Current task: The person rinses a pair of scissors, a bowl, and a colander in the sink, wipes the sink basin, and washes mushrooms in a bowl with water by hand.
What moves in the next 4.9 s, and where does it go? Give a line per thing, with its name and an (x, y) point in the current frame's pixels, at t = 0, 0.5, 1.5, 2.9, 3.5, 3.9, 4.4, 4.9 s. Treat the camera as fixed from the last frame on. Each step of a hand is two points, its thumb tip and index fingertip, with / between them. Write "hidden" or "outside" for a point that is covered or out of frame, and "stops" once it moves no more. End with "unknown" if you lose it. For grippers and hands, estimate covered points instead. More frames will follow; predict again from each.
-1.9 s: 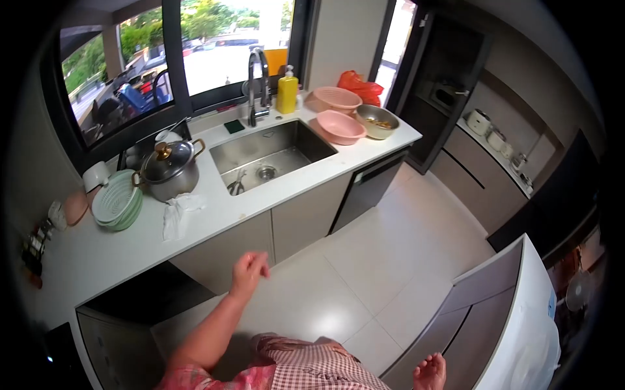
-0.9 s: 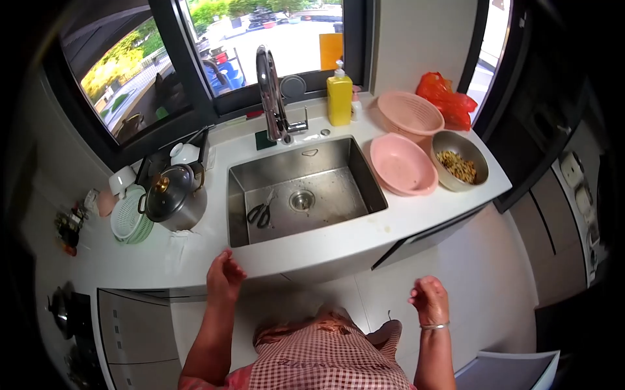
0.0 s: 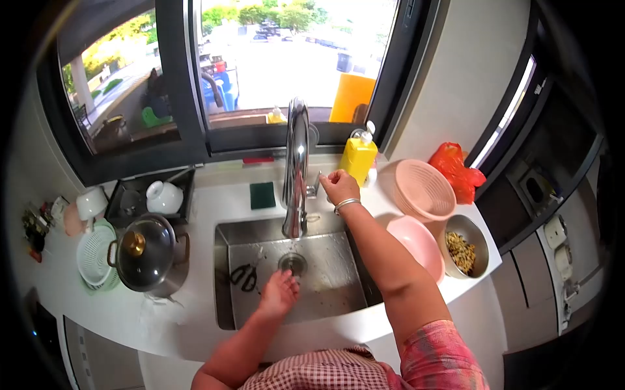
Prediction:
black-handled scissors: (247, 275) (247, 275) (247, 275) (247, 275) (247, 275) (250, 263) (279, 273) (278, 287)
left hand: (279, 270)/(289, 273) (300, 244)/(305, 246) (287, 248)/(291, 248) (310, 249)/(305, 251) (278, 279)/(271, 278) (248, 276)/(244, 272) (286, 287)/(275, 290) (280, 299)/(266, 287)
right hand: (321, 178)/(332, 181) (330, 188)/(335, 191) (281, 244)/(278, 246) (305, 234)/(298, 243) (308, 257)/(308, 256) (352, 284)/(348, 283) (334, 285)/(330, 284) (290, 284)/(289, 284)

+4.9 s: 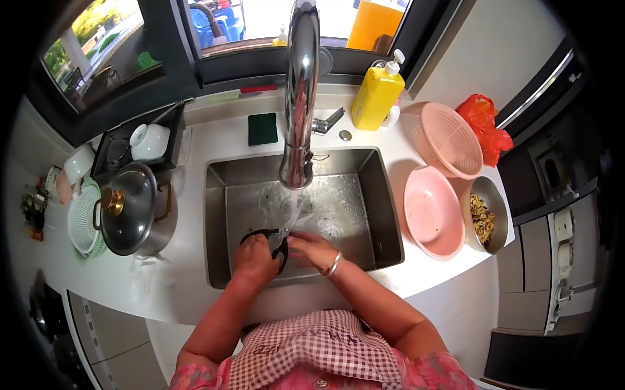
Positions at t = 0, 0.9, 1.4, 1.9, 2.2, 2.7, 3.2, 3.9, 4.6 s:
black-handled scissors: (276, 241) (280, 225) (292, 250) (291, 214) (293, 228) (215, 268) (203, 266) (207, 268) (181, 284)
pink plastic bowl: (434, 213) (434, 213) (434, 213) (434, 213) (434, 213) (299, 225) (301, 209) (297, 214) (304, 217)
left hand: (278, 256)/(262, 241) (287, 247)/(296, 244) (280, 258)/(311, 265) (297, 206)/(302, 211) (306, 227)/(303, 231) (231, 273)/(223, 265) (220, 269)/(211, 262) (222, 268)/(213, 262) (179, 304)/(165, 289)
right hand: (290, 238)/(289, 236) (329, 201)/(318, 205) (304, 217)/(298, 223) (343, 208)/(331, 211) (430, 230)/(402, 235) (326, 252)/(322, 252) (325, 238)/(320, 236) (317, 239)/(319, 224) (328, 238)/(324, 231)

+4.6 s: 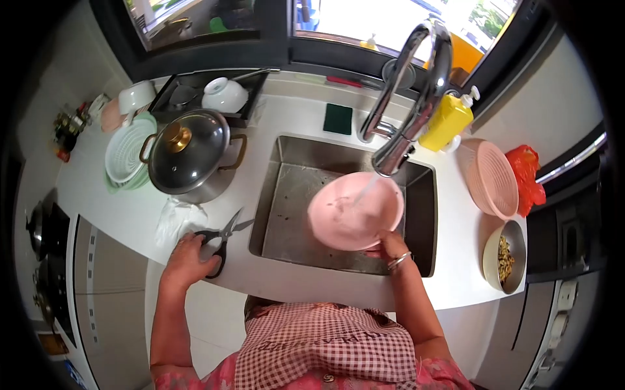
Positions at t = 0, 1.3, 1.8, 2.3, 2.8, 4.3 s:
pink plastic bowl: (355, 211) (357, 211) (353, 213) (346, 218) (359, 211) (461, 235)
green scouring pad: (338, 119) (345, 230) (331, 224) (337, 211) (326, 223) (314, 238)
left hand: (214, 258)/(203, 239) (350, 234)/(353, 227) (331, 226)/(333, 219) (341, 213)/(342, 204) (324, 234)/(320, 226) (310, 236)/(312, 230)
right hand: (376, 234)/(372, 229) (385, 219)/(389, 213) (386, 218)/(384, 214) (378, 220)/(376, 217) (381, 219)/(384, 216) (467, 267)/(465, 255)

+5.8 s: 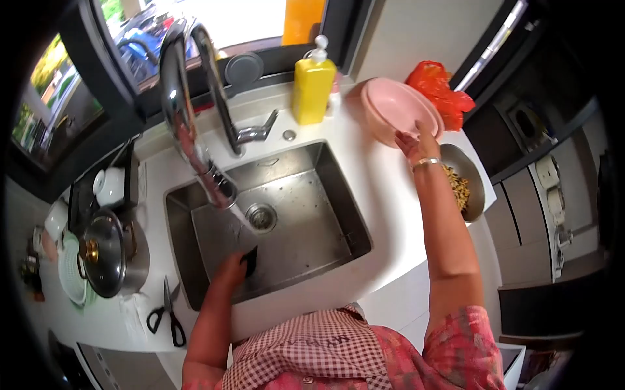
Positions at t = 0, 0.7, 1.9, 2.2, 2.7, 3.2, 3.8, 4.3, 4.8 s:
chrome faucet spray head: (217, 186) (221, 182) (269, 158) (232, 171) (212, 207) (259, 178) (237, 219) (222, 182) (222, 182)
left hand: (246, 262)/(245, 255) (226, 198)/(207, 163) (284, 167)/(273, 152) (242, 180)/(231, 166) (219, 219)/(211, 208) (271, 188)/(262, 177) (248, 235)/(243, 214) (269, 227)/(267, 202) (312, 241)/(315, 225)
right hand: (414, 121)/(413, 125) (394, 222)/(400, 213) stops

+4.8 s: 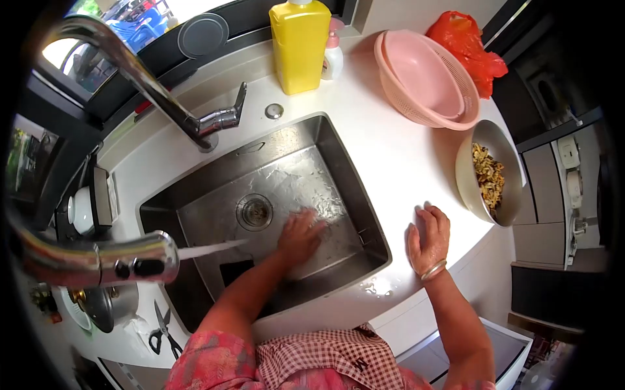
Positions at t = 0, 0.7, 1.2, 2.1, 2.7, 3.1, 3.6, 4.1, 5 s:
green scouring pad: (235, 271) (235, 271) (235, 271) (235, 271) (235, 271) (235, 271) (235, 271) (235, 271) (362, 228)
left hand: (316, 240)/(318, 221) (310, 180)/(301, 160) (208, 225)/(194, 217) (285, 185)/(282, 167) (312, 166)/(309, 154) (335, 253)/(339, 244) (284, 251)/(287, 243) (246, 249)/(243, 234) (374, 241)/(352, 229)

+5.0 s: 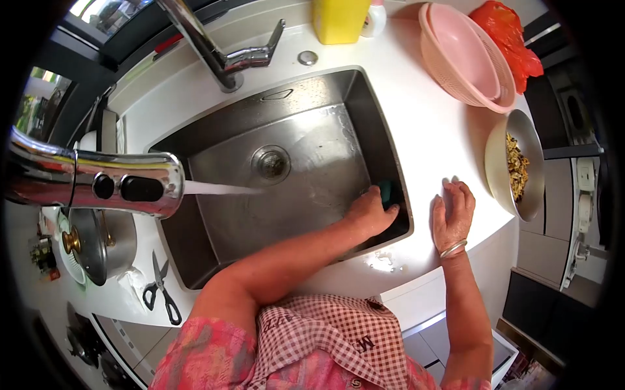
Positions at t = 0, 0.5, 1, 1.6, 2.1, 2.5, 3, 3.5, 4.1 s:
green scouring pad: (386, 193) (373, 203) stops
metal bowl of mushrooms: (516, 166) (516, 166) (516, 166) (516, 166) (516, 167) (460, 202) (264, 184) (259, 190) (254, 205)
left hand: (397, 209)/(374, 193) (245, 184)/(236, 178) (340, 191)/(339, 165) (290, 224)/(294, 212) (241, 269)/(239, 257) (235, 272)/(236, 267) (203, 270)/(185, 254) (212, 260)/(206, 243) (214, 259)/(210, 245)
right hand: (442, 200)/(448, 185) (441, 199)/(448, 185) (443, 200)/(450, 184) (497, 212)/(487, 206) (508, 194)/(501, 185) (456, 278)/(447, 258) (309, 219)/(305, 212) (296, 201)/(297, 195) (231, 184)/(231, 183)

